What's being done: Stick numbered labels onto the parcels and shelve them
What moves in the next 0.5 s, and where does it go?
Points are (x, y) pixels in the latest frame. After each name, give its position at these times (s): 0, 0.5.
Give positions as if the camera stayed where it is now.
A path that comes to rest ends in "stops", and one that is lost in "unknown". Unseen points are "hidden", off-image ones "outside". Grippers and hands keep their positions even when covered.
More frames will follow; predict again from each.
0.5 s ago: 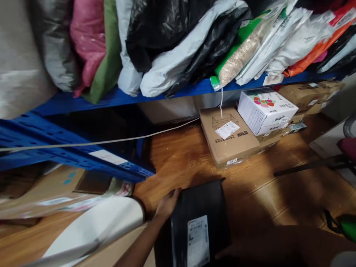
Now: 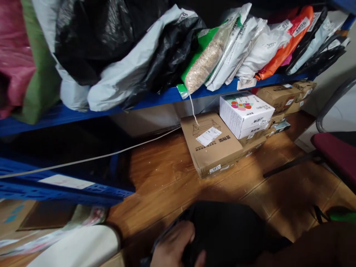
black plastic parcel with white label: (192, 224) (250, 152)

